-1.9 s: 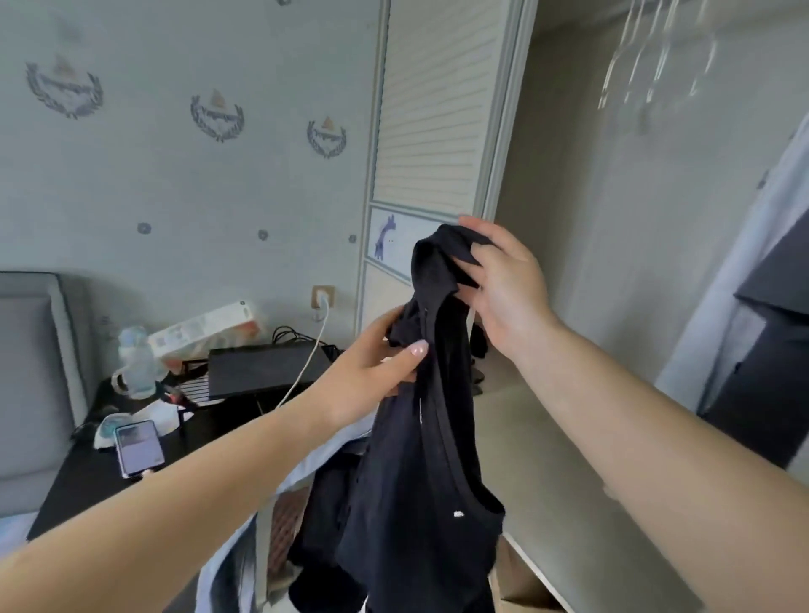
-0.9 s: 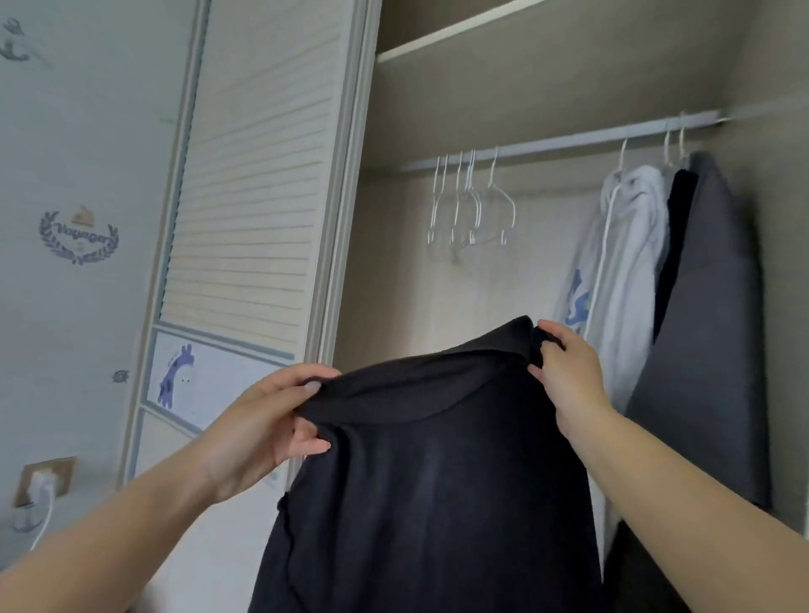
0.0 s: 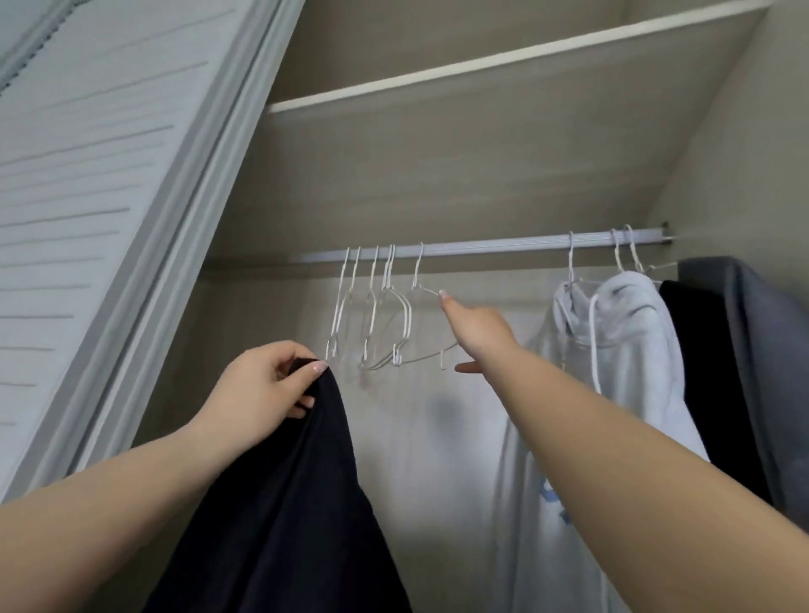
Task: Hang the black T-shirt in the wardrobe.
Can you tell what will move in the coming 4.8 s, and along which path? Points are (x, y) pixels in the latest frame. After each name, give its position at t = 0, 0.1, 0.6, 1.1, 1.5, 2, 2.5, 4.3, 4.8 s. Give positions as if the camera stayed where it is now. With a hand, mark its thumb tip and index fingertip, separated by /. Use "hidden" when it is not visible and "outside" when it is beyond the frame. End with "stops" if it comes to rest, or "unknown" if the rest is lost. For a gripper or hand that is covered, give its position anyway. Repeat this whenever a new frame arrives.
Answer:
black T-shirt: (291, 518) (294, 507) (298, 489) (360, 604) outside outside hidden hidden hidden
white wire hanger: (423, 322) (419, 319) (430, 303) (468, 415) (499, 591) hidden hidden hidden hidden
left hand: (317, 365)/(320, 374) (327, 362)/(331, 372) (296, 378)/(306, 387) (341, 480)/(348, 489) (292, 578)/(301, 598) outside unknown
right hand: (445, 290)/(452, 323) (420, 306)/(428, 325) (425, 299)/(406, 312) (457, 448)/(436, 453) outside unknown

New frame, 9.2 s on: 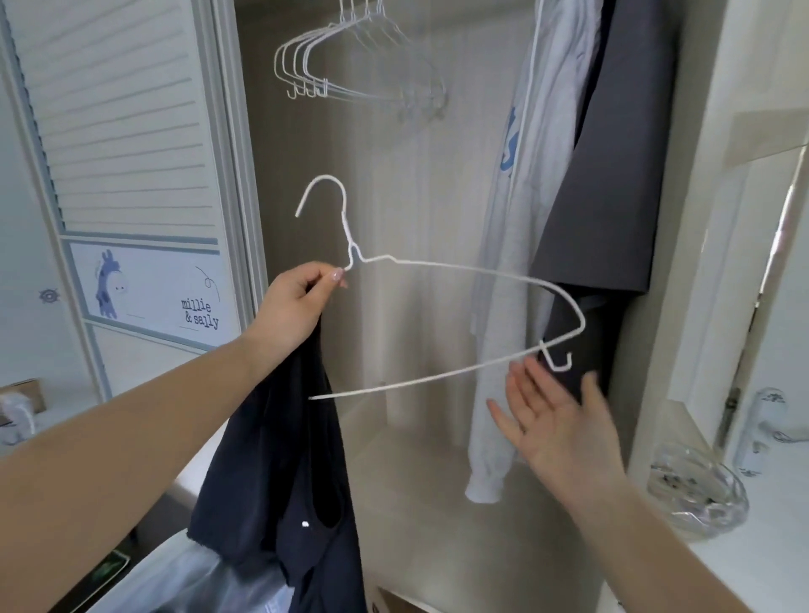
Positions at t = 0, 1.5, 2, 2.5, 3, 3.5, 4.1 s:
black T-shirt: (284, 487) (284, 502) (384, 481) (432, 478) (451, 469) (420, 399) (420, 246)
white wire hanger: (398, 319) (358, 291) (346, 336) (418, 340) (444, 356) (413, 274) (411, 132)
left hand: (338, 271)/(348, 289) (278, 251)/(287, 280) (292, 318)/(291, 330) (392, 311)/(394, 316) (339, 262)/(361, 288) (351, 264)/(356, 277) (380, 137)/(385, 132)
right hand: (570, 361)/(509, 360) (346, 510)/(376, 509) (518, 391)/(555, 400) (485, 335)/(484, 351) (534, 350)/(491, 342) (528, 315)/(508, 281) (429, 133)/(419, 147)

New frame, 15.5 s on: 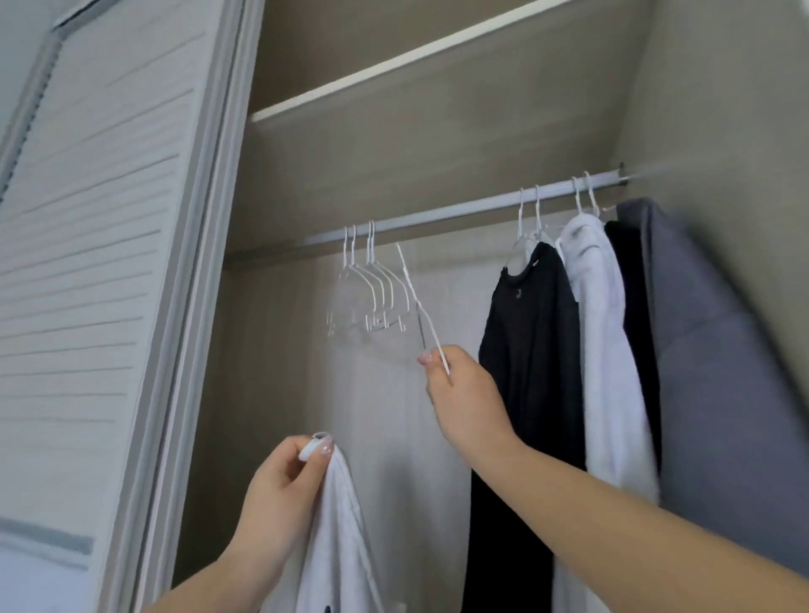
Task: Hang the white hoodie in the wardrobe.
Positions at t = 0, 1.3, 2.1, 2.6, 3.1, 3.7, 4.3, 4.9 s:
white sweatshirt with black lettering: (331, 543) outside outside outside outside outside outside outside
white wire hanger: (423, 329) outside outside outside outside outside outside outside
left hand: (326, 442)/(337, 456) outside (259, 554)/(239, 612) (204, 593)/outside outside (347, 610)/outside outside/(317, 592) (249, 586)/(274, 564)
right hand: (429, 352)/(421, 371) (518, 566)/(494, 593) outside outside outside outside outside outside

